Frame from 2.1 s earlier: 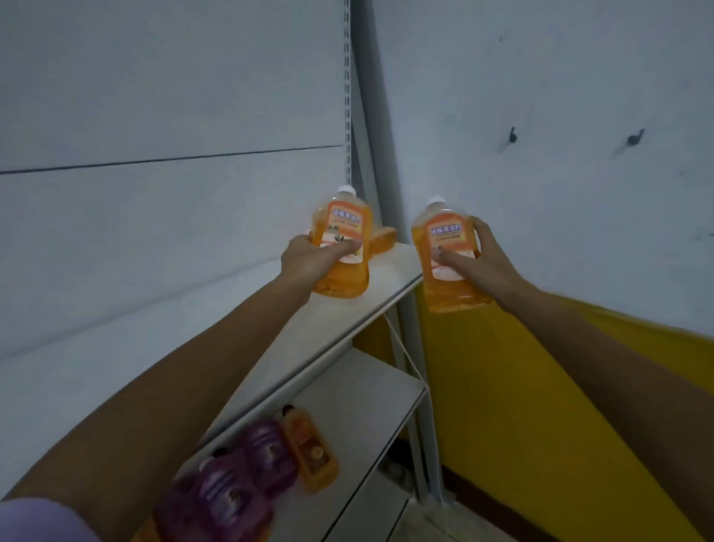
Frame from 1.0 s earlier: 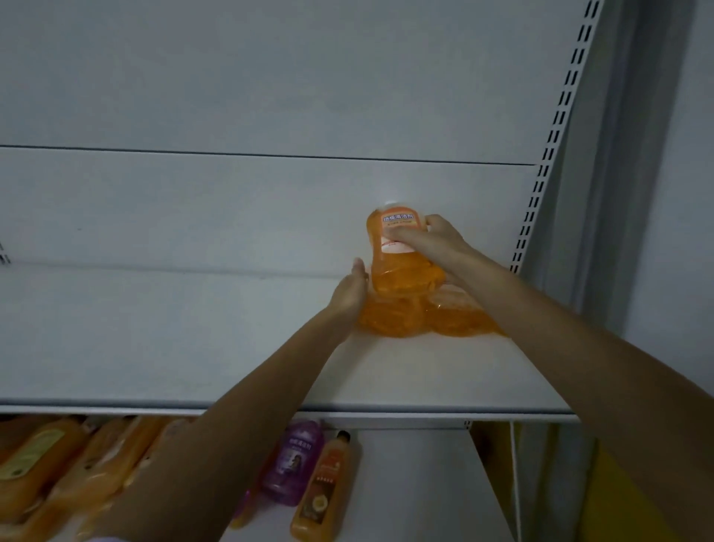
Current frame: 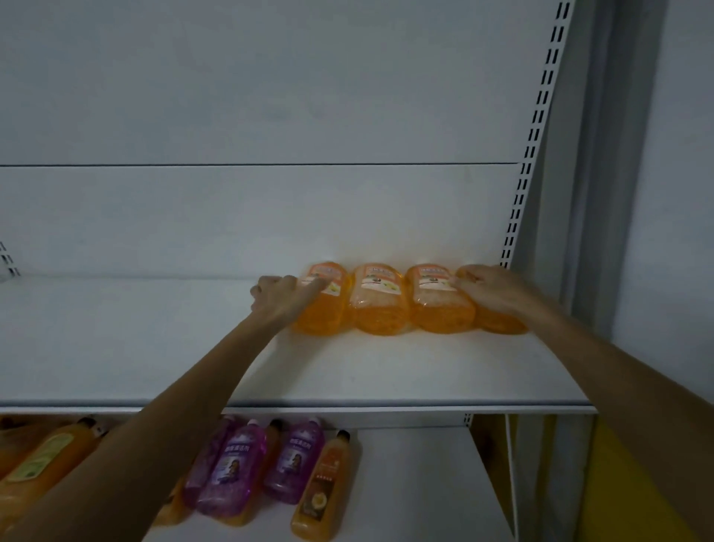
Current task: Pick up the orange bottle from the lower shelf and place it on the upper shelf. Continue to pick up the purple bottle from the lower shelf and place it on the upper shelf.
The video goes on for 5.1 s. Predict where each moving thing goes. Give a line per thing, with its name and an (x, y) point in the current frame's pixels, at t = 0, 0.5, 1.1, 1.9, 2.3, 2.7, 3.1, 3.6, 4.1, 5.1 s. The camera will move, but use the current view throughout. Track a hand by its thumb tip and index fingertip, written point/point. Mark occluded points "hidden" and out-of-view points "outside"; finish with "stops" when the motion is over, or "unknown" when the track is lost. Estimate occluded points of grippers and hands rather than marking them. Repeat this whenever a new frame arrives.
purple floor cleaner bottle: (233, 469) (233, 469) (233, 469) (233, 469) (241, 464) (242, 467) (192, 476) outside outside outside
purple floor cleaner bottle: (295, 459) (295, 459) (295, 459) (295, 459) (292, 460) (294, 456) (267, 443) outside outside outside
left hand: (330, 276)/(299, 283) (352, 318)/(313, 270) outside (188, 483)/(189, 468) (255, 489)/(221, 450) (257, 492)/(226, 461) (194, 501)/(178, 470) outside unknown
right hand: (451, 275)/(453, 279) (444, 275)/(457, 264) (57, 325)/(64, 296) (259, 471)/(279, 441) (271, 451)/(303, 430) (279, 452)/(318, 432) (248, 441)/(283, 430) outside outside outside

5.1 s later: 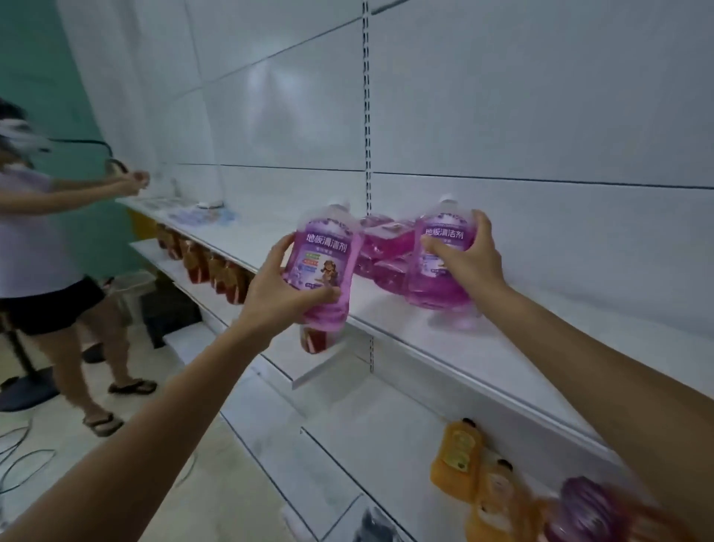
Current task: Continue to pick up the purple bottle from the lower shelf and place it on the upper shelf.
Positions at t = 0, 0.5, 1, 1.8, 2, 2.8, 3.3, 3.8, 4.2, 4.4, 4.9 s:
purple floor cleaner bottle: (322, 266) (379, 208) (412, 217) (407, 223) stops
purple floor cleaner bottle: (443, 255) (443, 239) (436, 258) (436, 251) stops
purple floor cleaner bottle: (585, 511) (585, 511) (585, 511) (585, 511) (585, 511) (585, 511) (589, 523) (583, 528) outside outside outside
left hand: (340, 294)/(304, 234) (386, 224)/(367, 191) (415, 202)/(413, 209) (444, 219)/(459, 198) (490, 282)/(513, 264) outside (609, 536)/(561, 505) outside outside outside unknown
right hand: (424, 236)/(470, 206) (432, 214)/(464, 215) (424, 226)/(444, 245) (549, 259)/(596, 242) (648, 340)/outside outside outside outside outside unknown

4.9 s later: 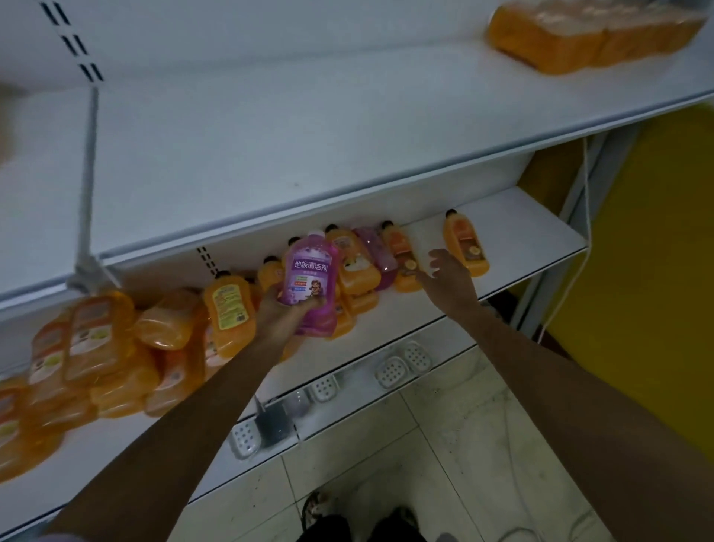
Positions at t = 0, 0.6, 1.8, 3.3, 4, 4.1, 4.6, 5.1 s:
purple floor cleaner bottle: (310, 284) (305, 303) hidden hidden hidden hidden hidden hidden
purple floor cleaner bottle: (377, 255) (377, 255) outside hidden hidden hidden hidden hidden
left hand: (324, 299)/(295, 282) (330, 310)/(298, 312) unknown
right hand: (412, 272)/(427, 259) (369, 247)/(373, 239) unknown

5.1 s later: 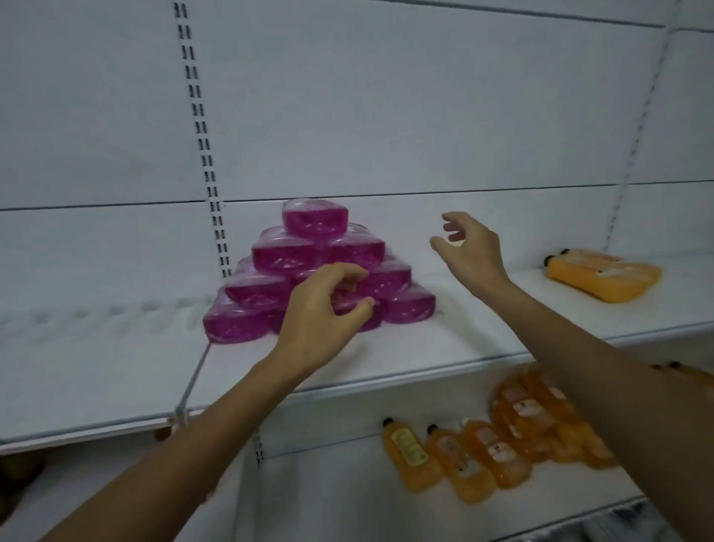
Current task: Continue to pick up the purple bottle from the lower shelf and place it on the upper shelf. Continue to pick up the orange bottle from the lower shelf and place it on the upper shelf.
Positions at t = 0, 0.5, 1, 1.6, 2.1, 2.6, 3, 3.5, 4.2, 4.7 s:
orange bottle with black cap: (411, 455) (411, 455) (411, 455) (406, 452) (421, 500) (560, 447) outside outside (659, 257) (649, 265)
orange bottle with black cap: (459, 464) (459, 464) (459, 464) (452, 450) (472, 495) (659, 492) outside outside (697, 270) (684, 263)
left hand: (369, 299)/(368, 272) (594, 412)/(602, 392) (544, 511)/(529, 491) (430, 452)/(397, 466) (450, 506)/(414, 508) (570, 462)/(573, 456) outside outside (684, 243)/(639, 244) (661, 268)/(603, 255)
right hand: (432, 236)/(442, 214) (650, 371)/(649, 354) (596, 483)/(592, 467) (443, 478)/(465, 447) (470, 504)/(465, 500) (687, 467)/(630, 473) outside outside (687, 239)/(681, 253) (652, 253)/(643, 244)

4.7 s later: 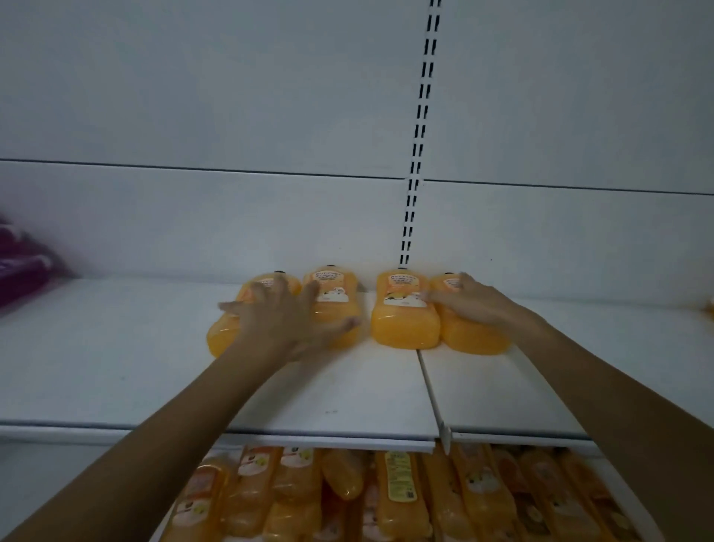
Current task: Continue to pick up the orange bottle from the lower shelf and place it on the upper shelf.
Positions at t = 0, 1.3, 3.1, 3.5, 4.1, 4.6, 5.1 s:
orange bottle with white cap: (197, 510) (197, 510) (197, 505) (201, 516) (211, 540) outside outside
orange bottle with white cap: (297, 469) (297, 469) (295, 448) (311, 469) (345, 515) outside outside
left hand: (356, 320)/(318, 283) (187, 521)/(208, 483) (194, 512)/(164, 509) unknown
right hand: (416, 292)/(455, 275) (332, 417)/(340, 376) (275, 451)/(305, 426) unknown

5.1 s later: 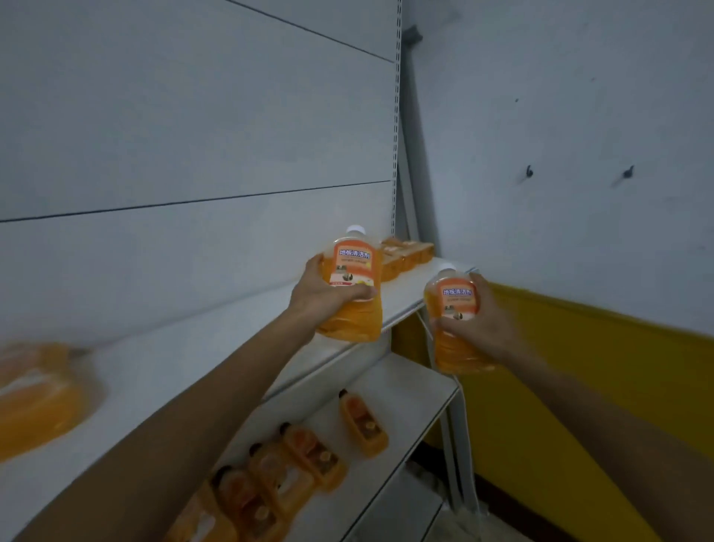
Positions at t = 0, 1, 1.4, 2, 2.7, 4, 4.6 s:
orange bottle with white cap: (351, 285) (381, 235) (389, 241) (403, 237) hidden hidden hidden
orange bottle with white cap: (457, 320) (406, 227) (409, 234) (426, 230) hidden hidden hidden
left hand: (373, 284)/(327, 250) (384, 227)/(351, 230) (381, 233)/(357, 239) (339, 256)/(320, 251) unknown
right hand: (430, 318)/(466, 268) (392, 229)/(389, 212) (383, 229)/(381, 234) (338, 224)/(326, 205) outside outside outside

